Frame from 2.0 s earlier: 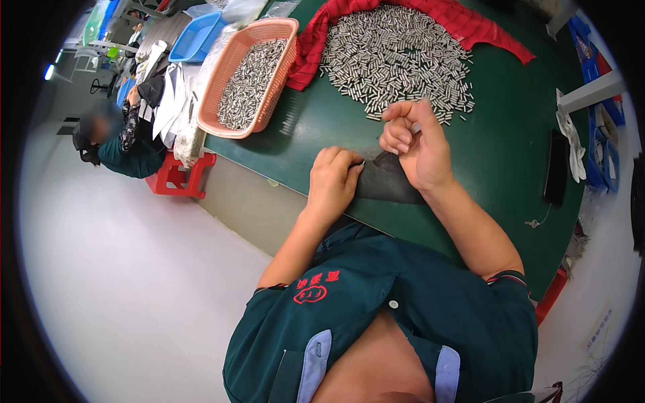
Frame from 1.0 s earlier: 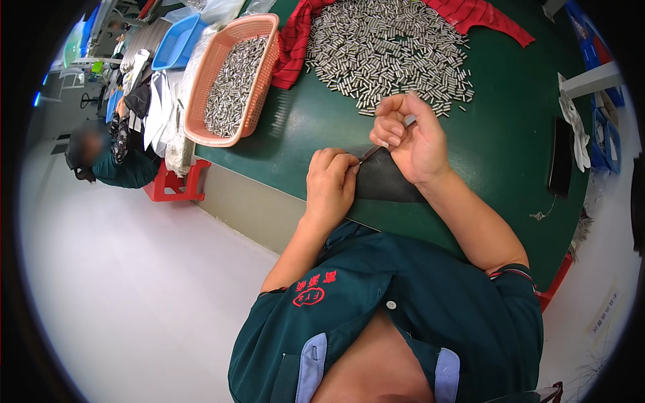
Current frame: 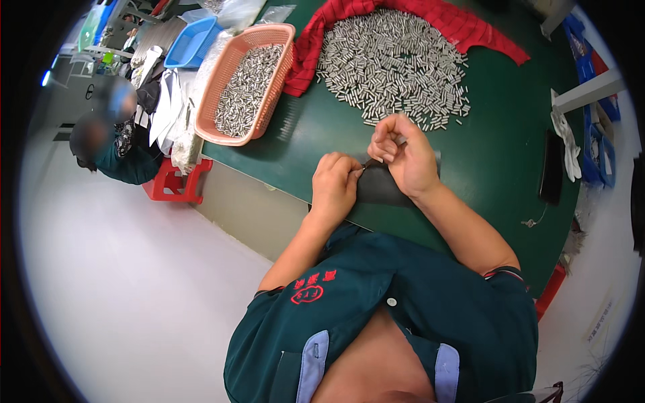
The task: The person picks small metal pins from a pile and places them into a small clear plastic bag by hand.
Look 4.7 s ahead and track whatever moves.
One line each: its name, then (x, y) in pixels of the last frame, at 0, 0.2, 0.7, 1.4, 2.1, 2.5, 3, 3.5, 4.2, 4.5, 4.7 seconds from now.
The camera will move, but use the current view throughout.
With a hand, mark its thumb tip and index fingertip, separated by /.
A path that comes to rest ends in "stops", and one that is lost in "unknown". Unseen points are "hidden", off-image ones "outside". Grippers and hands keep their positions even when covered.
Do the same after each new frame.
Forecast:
slim metal hand tool: (384, 152) (388, 154) (385, 169) (421, 164) (421, 169) (420, 167) (402, 167) (400, 171) (409, 159) (403, 162) (412, 151)
small metal pin: hidden hidden hidden hidden (373, 127) (373, 128) (368, 157) (370, 164) (375, 151) (369, 154) (359, 153)
left hand: (355, 170)/(353, 167) (353, 167)/(350, 165) (344, 174)/(345, 169) (237, 105)/(235, 104) (366, 131)/(365, 126) (367, 132)/(364, 129) (364, 154)/(367, 154) (365, 164)/(364, 162) (372, 159)/(368, 146) (371, 160)/(365, 151) (357, 158)/(350, 149)
right hand: (399, 116)/(383, 141) (399, 115)/(386, 137) (358, 170)/(358, 173) (396, 158)/(389, 164) (396, 166)/(392, 172) (394, 162)/(388, 168) (376, 161)/(374, 163) (377, 168)/(375, 172) (383, 150)/(372, 153) (377, 153)/(365, 154) (388, 135)/(375, 144)

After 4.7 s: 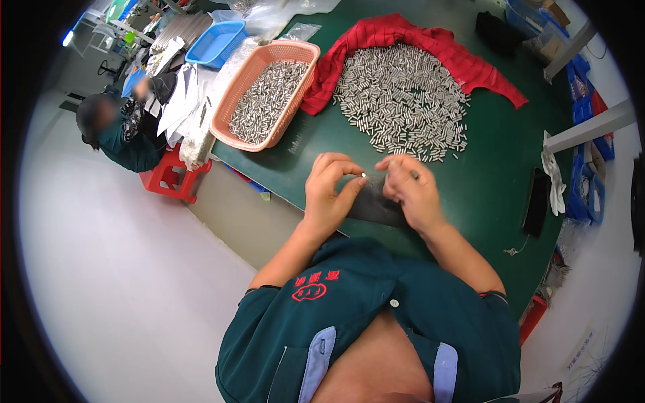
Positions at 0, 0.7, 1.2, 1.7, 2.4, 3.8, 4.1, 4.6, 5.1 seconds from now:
slim metal hand tool: (411, 178) (389, 164) (389, 163) (385, 165) (380, 170) (397, 184) (413, 169) (427, 165) (420, 173)
left hand: (361, 179)/(356, 170) (355, 188)/(354, 183) (354, 188)/(353, 184) (354, 189)/(353, 185) (355, 186)/(353, 184) (272, 128)/(269, 127) (290, 117)/(288, 112) (366, 143)/(364, 138) (359, 142)/(360, 140)
right hand: (393, 162)/(379, 169) (420, 127)/(388, 142) (414, 127)/(389, 141) (405, 130)/(384, 145) (391, 139)/(375, 159) (375, 179)/(372, 182) (390, 165)/(385, 170) (411, 147)/(402, 151) (407, 149)/(399, 153)

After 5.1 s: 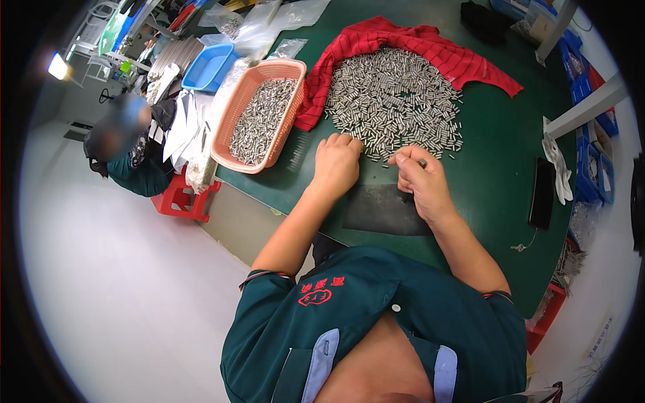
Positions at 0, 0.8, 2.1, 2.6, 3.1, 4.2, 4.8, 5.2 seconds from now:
slim metal hand tool: (415, 178) (398, 184) (393, 189) (401, 182) (385, 171) (379, 176) (372, 182) (374, 180)
small metal pin: hidden (366, 179) (362, 184) (357, 191) (359, 196) (358, 196) (359, 194) (360, 190)
left hand: (355, 153)/(356, 150) (361, 181)/(362, 178) (365, 189)/(358, 181) (354, 192)/(349, 186) (355, 198)/(351, 194) (353, 199)/(351, 197) (355, 198)/(352, 197) (356, 193)/(351, 190)
right hand: (400, 156)/(392, 161) (374, 179)/(372, 180) (371, 180)/(363, 184) (400, 149)/(385, 161) (413, 131)/(381, 148) (395, 139)/(374, 155) (386, 153)/(368, 171) (386, 143)/(368, 164)

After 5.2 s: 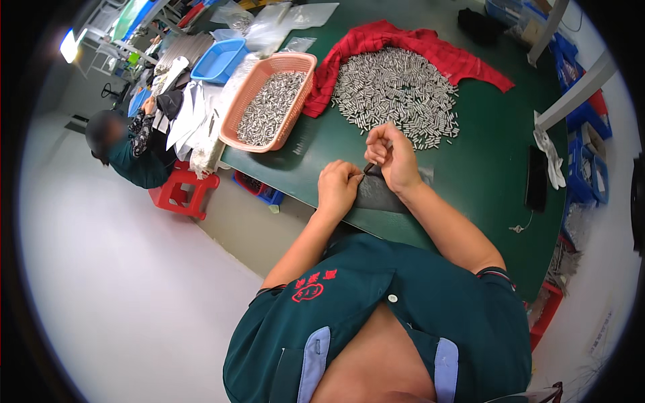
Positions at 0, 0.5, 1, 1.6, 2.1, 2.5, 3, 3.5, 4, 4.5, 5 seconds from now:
slim metal hand tool: (378, 158) (384, 168) (384, 172) (393, 171) (381, 186) (381, 186) (392, 172) (390, 176) (396, 168) (394, 168) (398, 157)
left hand: (358, 177)/(354, 174) (351, 171)/(350, 167) (355, 171)/(353, 168) (267, 118)/(266, 114) (356, 137)/(352, 133) (360, 135)/(356, 132) (359, 164)/(359, 163) (361, 171)/(360, 169) (363, 166)/(363, 160) (368, 167)/(363, 159) (358, 178)/(355, 172)
right hand: (389, 124)/(373, 144) (363, 166)/(362, 169) (364, 169)/(365, 171) (373, 166)/(370, 172) (363, 182)/(362, 182) (364, 182)/(363, 181) (372, 167)/(368, 171) (371, 172)/(370, 173) (373, 163)/(370, 167) (374, 161)/(365, 163) (413, 122)/(383, 137)

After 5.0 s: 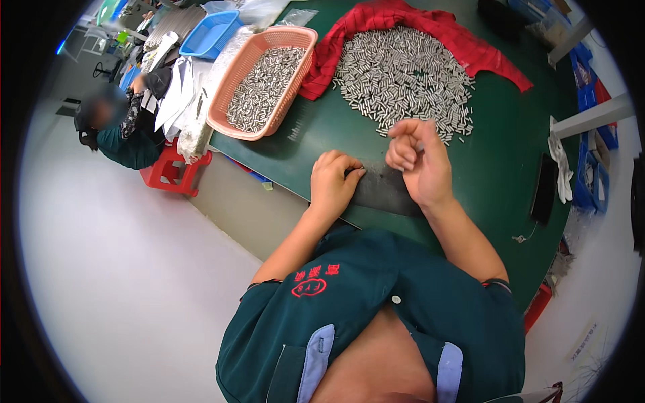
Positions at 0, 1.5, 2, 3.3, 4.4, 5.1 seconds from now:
slim metal hand tool: (408, 158) (388, 150) (383, 153) (398, 181) (378, 203) (378, 201)
left hand: (359, 170)/(357, 164) (357, 174)/(355, 171) (357, 174)/(354, 173) (365, 180)/(363, 177) (370, 133)/(370, 128) (373, 129)/(372, 126)
right hand: (430, 120)/(394, 134) (408, 113)/(386, 128) (397, 122)/(382, 142) (376, 178)/(376, 181) (364, 201)/(364, 199) (367, 200)/(365, 196)

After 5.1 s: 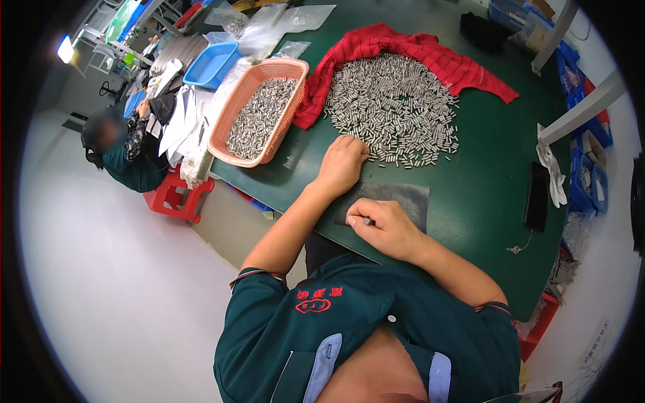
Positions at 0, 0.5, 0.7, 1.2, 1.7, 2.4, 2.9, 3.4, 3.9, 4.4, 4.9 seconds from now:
slim metal hand tool: (367, 222) (392, 199) (387, 202) (385, 208) (406, 183) (382, 183) (381, 183) (378, 184) (372, 189) (396, 177) (378, 208)
small metal pin: hidden (353, 190) (356, 198) (358, 203) (354, 201) (355, 203) (354, 203) (355, 203) (356, 203) (351, 202) (352, 208)
left hand: (364, 154)/(362, 152) (351, 188)/(352, 188) (352, 196)/(354, 196) (356, 203)/(354, 202) (350, 202)/(347, 201) (351, 205)/(349, 203) (351, 204)/(349, 203) (350, 205)/(349, 204) (352, 205)/(350, 205) (347, 203)/(345, 202) (349, 208)/(349, 206)
right hand: (356, 221)/(355, 218) (369, 195)/(366, 198) (365, 200)/(363, 201) (365, 204)/(366, 206) (419, 150)/(392, 170) (406, 148)/(390, 167) (403, 147)/(387, 166) (392, 153)/(380, 172) (385, 162)/(374, 185) (376, 170)/(373, 182) (360, 209)/(361, 212)

